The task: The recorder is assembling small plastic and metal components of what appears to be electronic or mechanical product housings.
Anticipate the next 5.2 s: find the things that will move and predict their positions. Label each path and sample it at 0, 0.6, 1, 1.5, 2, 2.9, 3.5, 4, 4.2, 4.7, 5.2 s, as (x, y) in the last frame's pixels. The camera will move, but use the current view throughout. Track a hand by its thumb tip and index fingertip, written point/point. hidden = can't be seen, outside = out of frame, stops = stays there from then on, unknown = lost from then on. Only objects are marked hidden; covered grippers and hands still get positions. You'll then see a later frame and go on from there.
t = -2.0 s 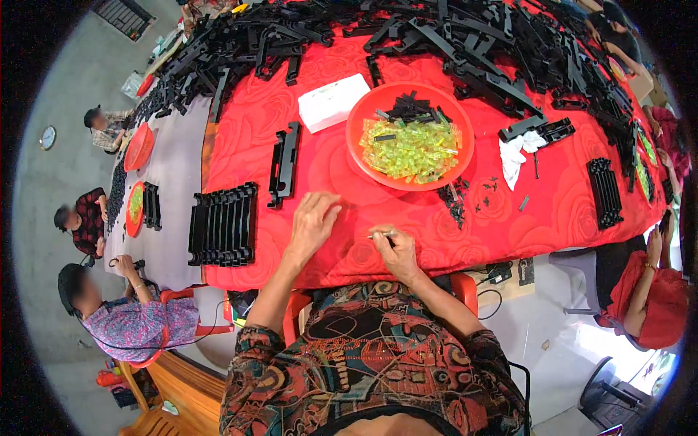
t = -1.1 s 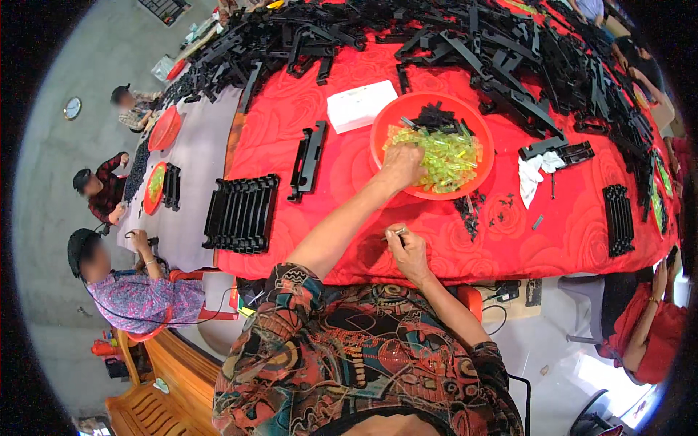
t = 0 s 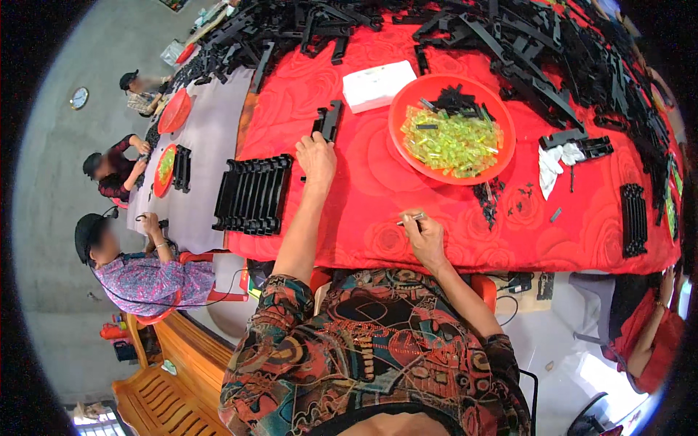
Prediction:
long black plastic housing: (329, 130) (331, 131) (339, 161) (330, 154) (383, 200) (403, 195) stops
thin metal hand tool: (411, 219) (394, 245) (391, 248) (397, 241) (396, 259) (417, 226) (412, 223) (412, 221) (414, 221) (416, 226) (415, 227)
small yellow-green level vial: hidden hidden hidden hidden hidden hidden hidden hidden (404, 129) (374, 195) (399, 196)
left hand: (330, 143)/(317, 140) (330, 155)/(324, 148) (343, 196)/(343, 184) (334, 170)/(323, 155) (377, 211)/(382, 201) (399, 207)/(403, 195) (411, 132)/(420, 129) (420, 128)/(417, 122) (400, 137)/(400, 128) (370, 203)/(370, 194) (388, 201)/(391, 191)
right hand: (406, 217)/(403, 219) (389, 242)/(390, 237) (388, 244)/(389, 241) (389, 241)/(390, 231) (388, 253)/(389, 244) (410, 226)/(398, 229) (400, 224)/(402, 231) (401, 221)/(404, 231) (401, 221)/(400, 228) (405, 225)/(400, 228) (402, 227)/(400, 230)

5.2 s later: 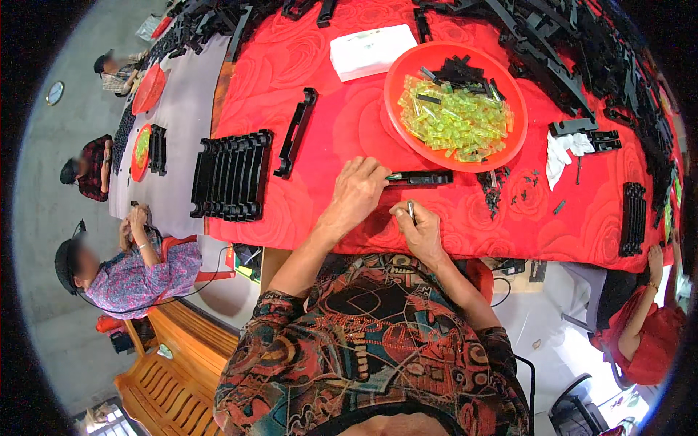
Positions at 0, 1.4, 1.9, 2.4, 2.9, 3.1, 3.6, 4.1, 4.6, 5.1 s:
thin metal hand tool: (411, 210) (429, 202) (419, 196) (417, 184) (418, 179) (413, 180) (403, 195) stops
left hand: (382, 182)/(385, 172) (380, 199)/(381, 181) (382, 201)/(382, 182) (382, 201)/(383, 183) (381, 198)/(385, 182) (382, 199)/(387, 183) (378, 196)/(388, 183) (380, 194)/(388, 182) (382, 194)/(388, 186) (385, 193)/(390, 185)
right hand: (397, 211)/(394, 213) (418, 198)/(420, 183) (412, 194)/(413, 182) (406, 183)/(413, 184) (410, 178)/(418, 181) (407, 183)/(416, 181) (403, 198)/(412, 180) (405, 196)/(409, 187) stops

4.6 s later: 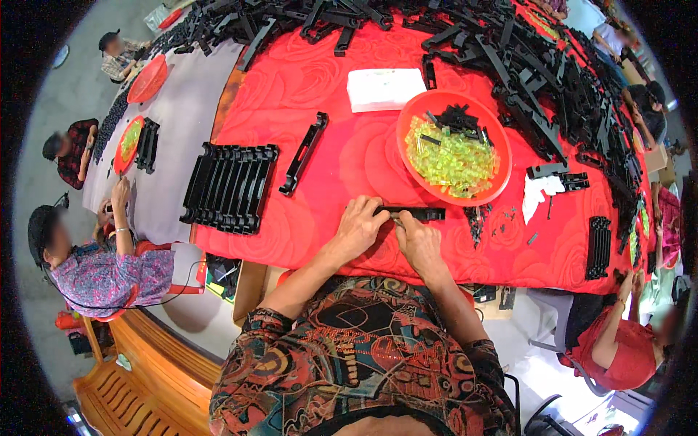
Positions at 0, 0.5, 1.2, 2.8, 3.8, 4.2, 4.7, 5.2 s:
thin metal hand tool: (397, 221) (400, 221) (401, 218) (397, 235) hidden hidden hidden (446, 254)
small black plastic cover strip: hidden hidden hidden hidden (429, 232) (429, 236) (429, 237) (412, 252)
left hand: (378, 220)/(384, 213) (382, 219)/(387, 213) (381, 218)/(386, 211) (419, 133)/(423, 123) (421, 235)/(419, 230) (419, 239)/(417, 233) (419, 239)/(418, 234) (400, 253)/(405, 253)
right hand: (399, 225)/(401, 218) (401, 224)/(403, 216) (400, 221)/(406, 215) (399, 236)/(406, 236) (461, 428)/outside (460, 435)/outside (457, 433)/outside (426, 260)/(429, 245)

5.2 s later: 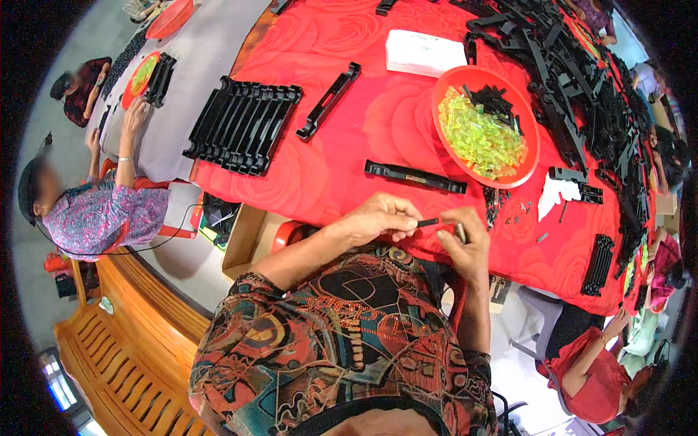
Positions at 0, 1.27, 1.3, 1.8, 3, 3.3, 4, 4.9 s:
thin metal hand tool: (461, 232) (450, 177) (449, 176) (448, 178) (437, 172) (435, 172) (430, 175) (425, 173)
small black plastic cover strip: (428, 222) (419, 174) (419, 174) (416, 177) (412, 177) (418, 177) stops
left hand: (415, 221)/(419, 223) (389, 183)/(395, 173) (389, 182)/(395, 173) (391, 181)/(394, 176) (398, 175)/(396, 163) (409, 177)/(406, 164) (405, 180)/(400, 165) (409, 179)/(406, 165)
right hand: (441, 234)/(447, 219) (434, 175)/(436, 181) (433, 176)/(436, 181) (432, 180)/(436, 186) (427, 179)/(437, 180) stops

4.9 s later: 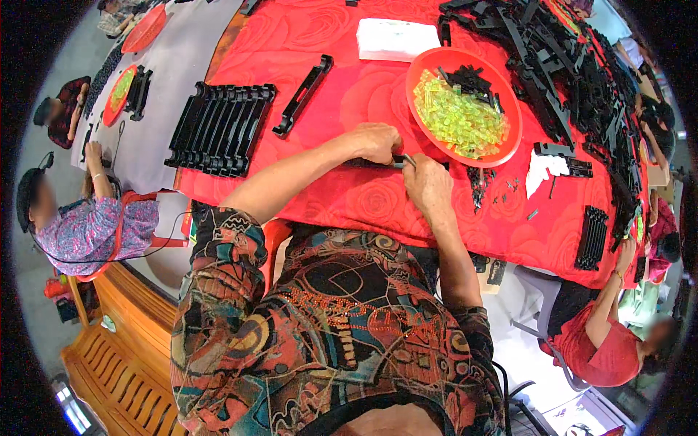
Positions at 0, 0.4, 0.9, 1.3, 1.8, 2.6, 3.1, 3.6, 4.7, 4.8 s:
long black plastic housing: (397, 161) (398, 169) (401, 180) (403, 181) (403, 181) (402, 183) (403, 181) (391, 180) (387, 182) (381, 186)
thin metal hand tool: (406, 159) (458, 159) (465, 186) (430, 183) (430, 183) (429, 183) (430, 182) (430, 182) (463, 197) (458, 197)
left hand: (390, 166)/(386, 153) (391, 172)/(391, 162) (397, 183)/(392, 172) (400, 184)/(393, 173) (400, 184)/(391, 172) (400, 184)/(393, 173) (396, 183)/(391, 171) (382, 182)/(378, 173) (386, 189)/(393, 183) (385, 193)/(390, 188)
right hand: (408, 161)/(417, 168) (466, 162)/(453, 154) (487, 173)/(463, 174) (457, 170)/(450, 159) (458, 172)/(451, 164) (454, 170)/(444, 164) (456, 170)/(446, 163) (455, 170)/(446, 162) (502, 185)/(494, 176) (499, 184)/(491, 175)

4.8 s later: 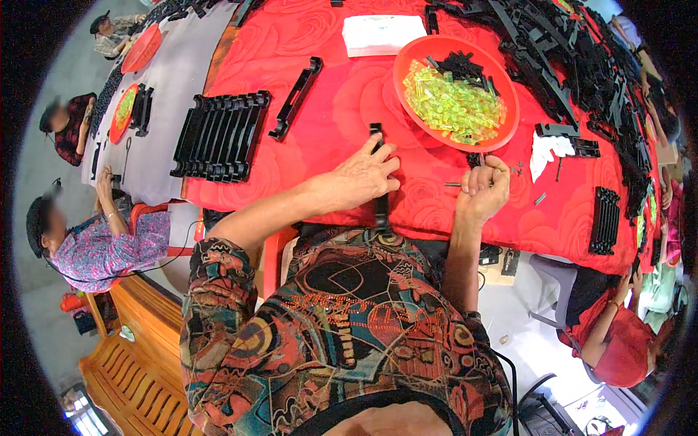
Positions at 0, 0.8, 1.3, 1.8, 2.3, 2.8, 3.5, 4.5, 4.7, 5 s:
long black plastic housing: (380, 180) (386, 186) (390, 188) (393, 191) (391, 192) (390, 192) (388, 189) (389, 192) (395, 189) (399, 179)
thin metal hand tool: (458, 185) (447, 184) (430, 186) (420, 185) (417, 187) (413, 186) (428, 184) (460, 199) (465, 199) (470, 197)
left hand: (384, 187)/(389, 181) (374, 199)/(384, 171) (381, 203)/(385, 186) (381, 200)/(391, 189) (382, 199)/(388, 189) (383, 197)/(384, 191) (379, 197)/(383, 187) (392, 188)/(411, 185) (385, 177)/(396, 167) (383, 191)/(384, 171)
right hand: (500, 168)/(490, 159) (489, 166)/(483, 157) (478, 164)/(465, 157) (461, 158)/(447, 156) (457, 158)/(442, 156) (452, 154)/(437, 153) (465, 155)/(450, 153) (504, 172)/(492, 168) (512, 175)/(500, 169) (521, 181)/(509, 174)

